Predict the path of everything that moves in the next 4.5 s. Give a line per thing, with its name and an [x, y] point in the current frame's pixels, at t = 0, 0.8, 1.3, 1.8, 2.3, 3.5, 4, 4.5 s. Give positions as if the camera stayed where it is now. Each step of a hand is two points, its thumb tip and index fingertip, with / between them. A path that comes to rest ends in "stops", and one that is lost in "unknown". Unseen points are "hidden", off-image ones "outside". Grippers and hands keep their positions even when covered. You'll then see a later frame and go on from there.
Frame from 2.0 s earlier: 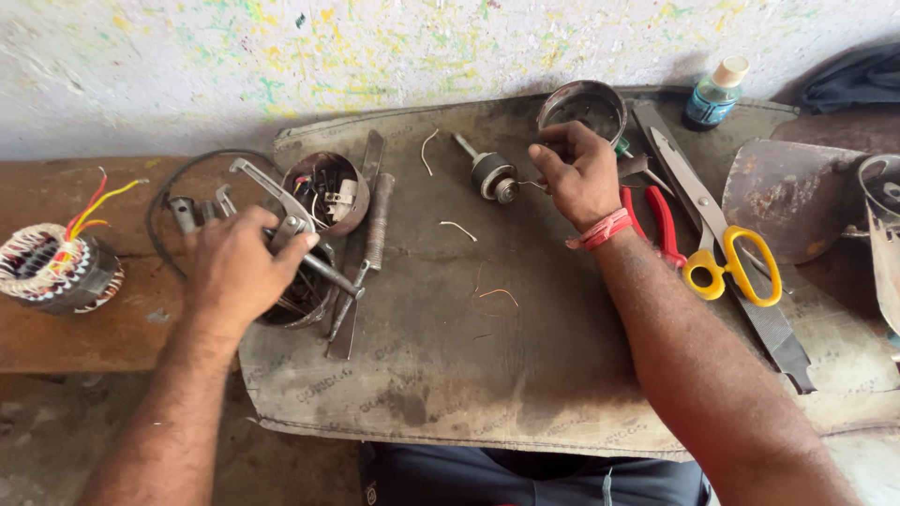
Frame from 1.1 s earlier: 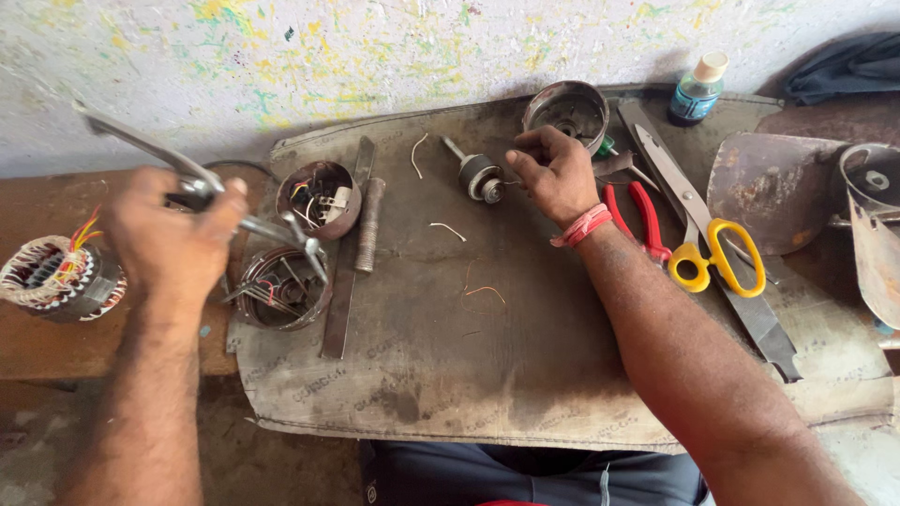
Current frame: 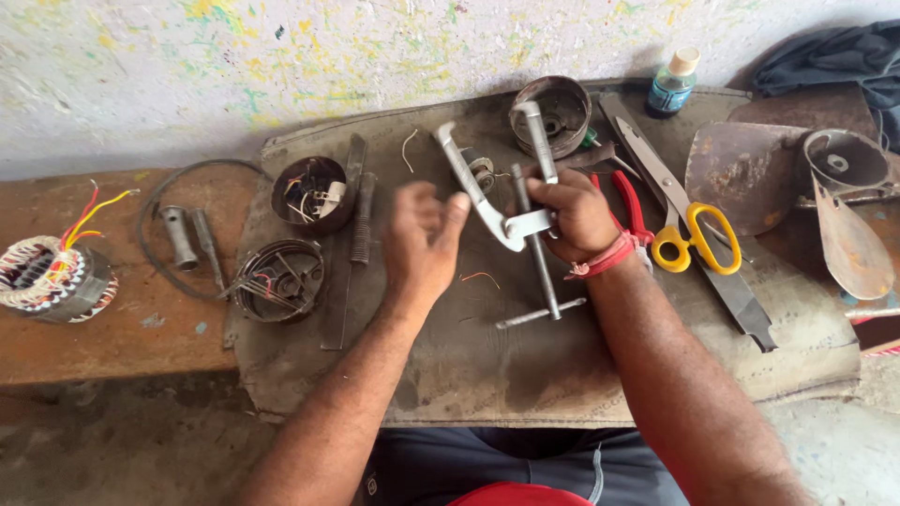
metal two-jaw bearing puller: [526, 225] [524, 259] [526, 262] [531, 266] [535, 257] [445, 68] [523, 35] [554, 8]
motor rotor with shaft and bearing: [480, 173] [480, 173] [480, 173] [472, 173] [469, 175] hidden [501, 140] [492, 143]
left hand: [465, 200]/[431, 189] [486, 216]/[494, 235] [444, 195]/[443, 189] [459, 211]/[513, 185] [466, 216]/[504, 182] [551, 146]/[526, 94] [558, 157]/[515, 78] [560, 173]/[485, 64]
right hand: [530, 182]/[513, 180] [529, 217]/[518, 185] [527, 223]/[516, 196] [528, 222]/[518, 197] [529, 212]/[517, 193] [441, 149]/[470, 36] [516, 59]/[511, 11] [557, 59]/outside

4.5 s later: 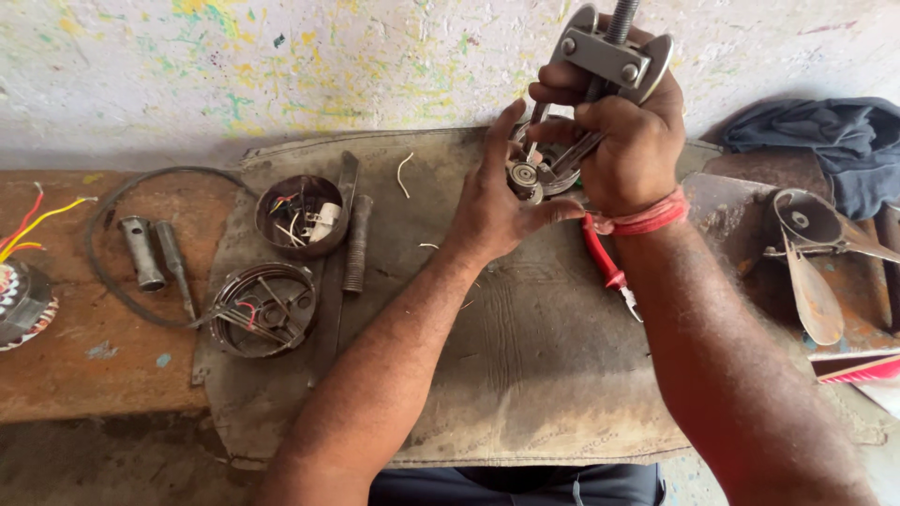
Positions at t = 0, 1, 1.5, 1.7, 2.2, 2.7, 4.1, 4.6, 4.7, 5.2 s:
metal two-jaw bearing puller: [599, 62] [586, 101] [583, 105] [571, 104] [598, 103] [562, 92] [541, 65] [535, 77] [539, 78] [549, 83]
motor rotor with shaft and bearing: [523, 180] [527, 181] [523, 181] [520, 182] [524, 182] [518, 181] [504, 169] [509, 172] stops
left hand: [580, 213]/[515, 101] [565, 203]/[535, 124] [573, 209]/[524, 130] [568, 203]/[524, 133] [569, 203]/[527, 138] [549, 186]/[518, 125] [537, 183]/[510, 132] [534, 190]/[519, 134] stops
right hand: [597, 109]/[595, 25] [579, 149]/[595, 41] [584, 146]/[586, 51] [581, 144]/[583, 48] [578, 113]/[596, 71] [550, 103]/[569, 72] unknown

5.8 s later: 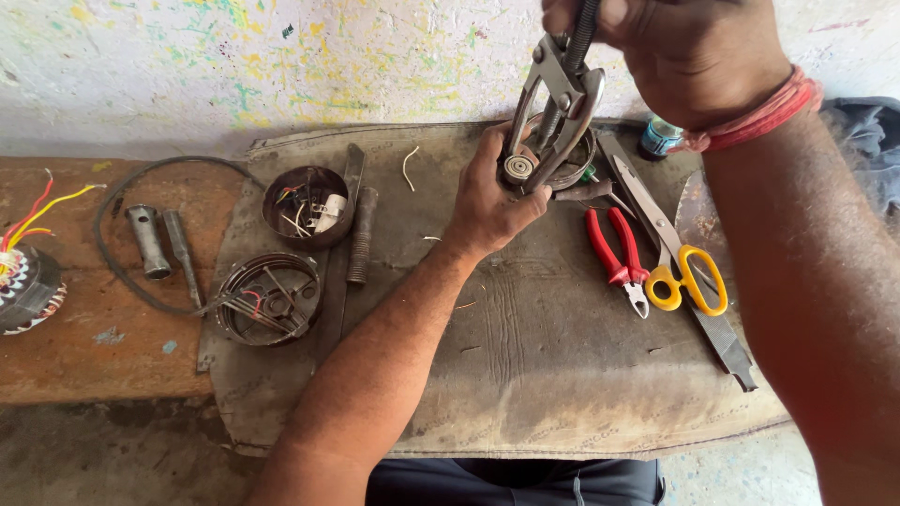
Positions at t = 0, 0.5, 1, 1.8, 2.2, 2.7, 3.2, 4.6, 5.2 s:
left hand: [540, 192]/[527, 134] [542, 192]/[526, 134] [544, 193]/[528, 133] [554, 186]/[526, 143] [560, 191]/[532, 145] [566, 204]/[536, 125] [570, 203]/[540, 128] [566, 195]/[532, 143] [566, 191]/[530, 144]
right hand: [592, 6]/[602, 20] [586, 17]/outside [615, 28]/outside [581, 31]/[565, 16] [568, 34]/outside [599, 2]/outside unknown

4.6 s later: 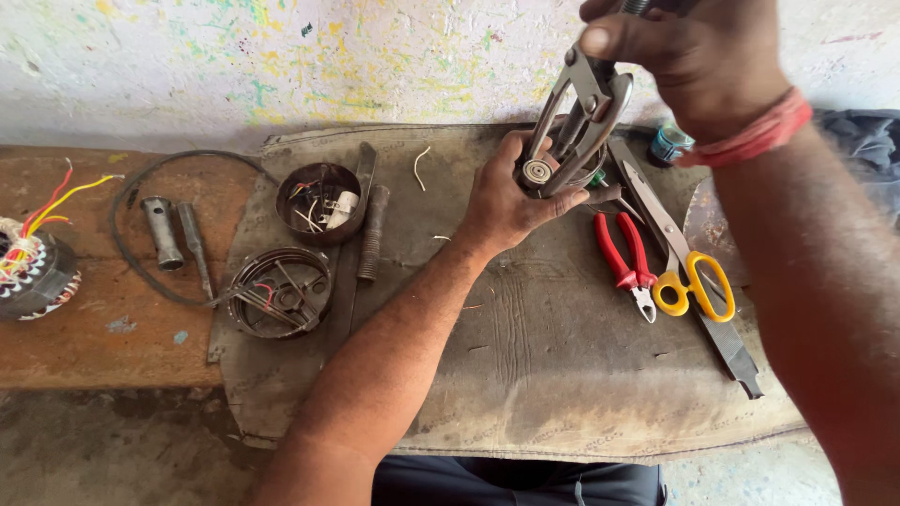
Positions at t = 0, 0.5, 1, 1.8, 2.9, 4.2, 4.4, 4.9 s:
right hand: [587, 36]/outside [608, 37]/outside [601, 29]/outside [613, 29]/outside [602, 60]/outside [634, 33]/[625, 7] [616, 29]/[604, 10] [628, 26]/[609, 4]

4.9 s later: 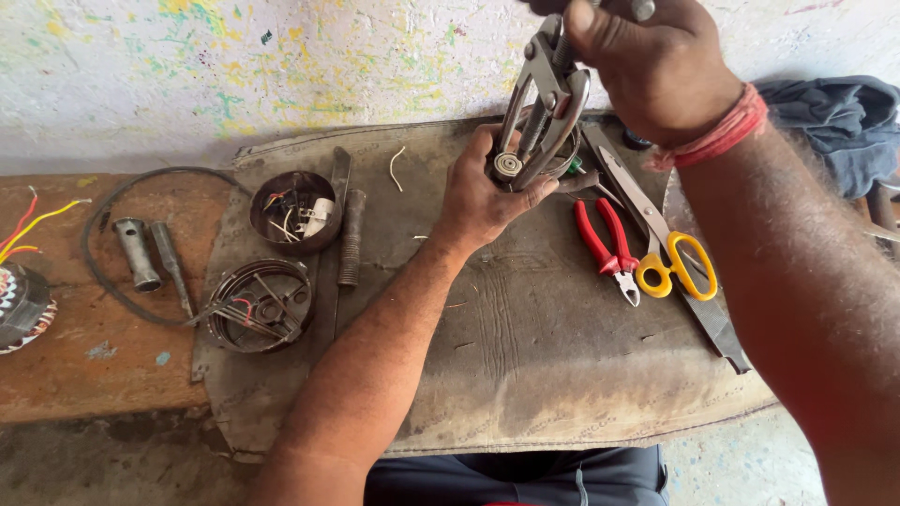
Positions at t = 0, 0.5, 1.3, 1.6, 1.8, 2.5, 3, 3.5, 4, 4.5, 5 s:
right hand: [570, 12]/outside [576, 22]/outside [573, 31]/outside [593, 26]/[571, 5] [573, 40]/outside [590, 11]/outside [590, 25]/[565, 7] [586, 33]/[556, 14] [588, 34]/[559, 12] [592, 24]/[567, 11] [584, 39]/[566, 25]

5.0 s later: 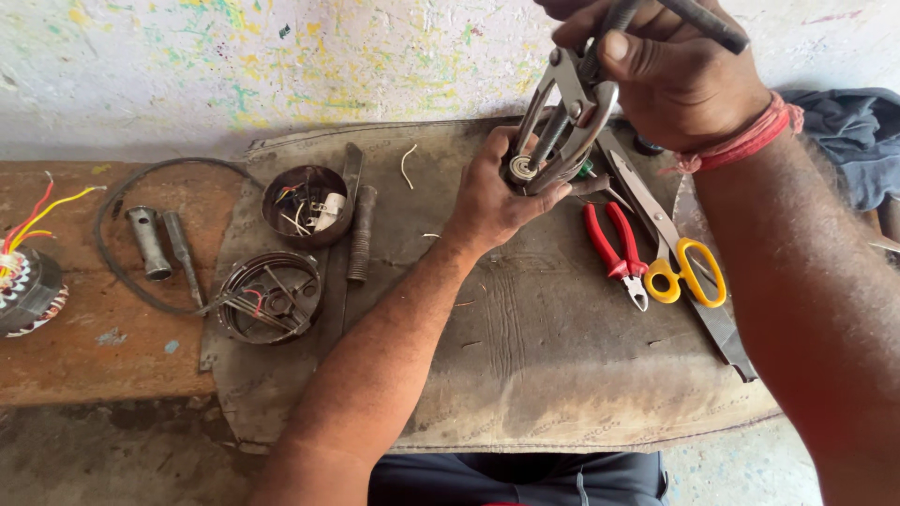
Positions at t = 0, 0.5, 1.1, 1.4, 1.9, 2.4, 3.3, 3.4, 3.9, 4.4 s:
metal two-jaw bearing puller: [572, 87] [575, 85] [566, 85] [572, 89] [571, 88] [570, 91] [568, 90] [571, 89] [561, 76] [563, 72]
right hand: [609, 44]/[590, 30] [604, 45]/[583, 24] [597, 58]/[586, 18] [605, 46]/[591, 38] [605, 56]/[575, 40] [599, 55]/[595, 41] [606, 55]/[587, 33] [589, 59]/[580, 27] [566, 37]/[560, 34] [569, 37]/[560, 14]

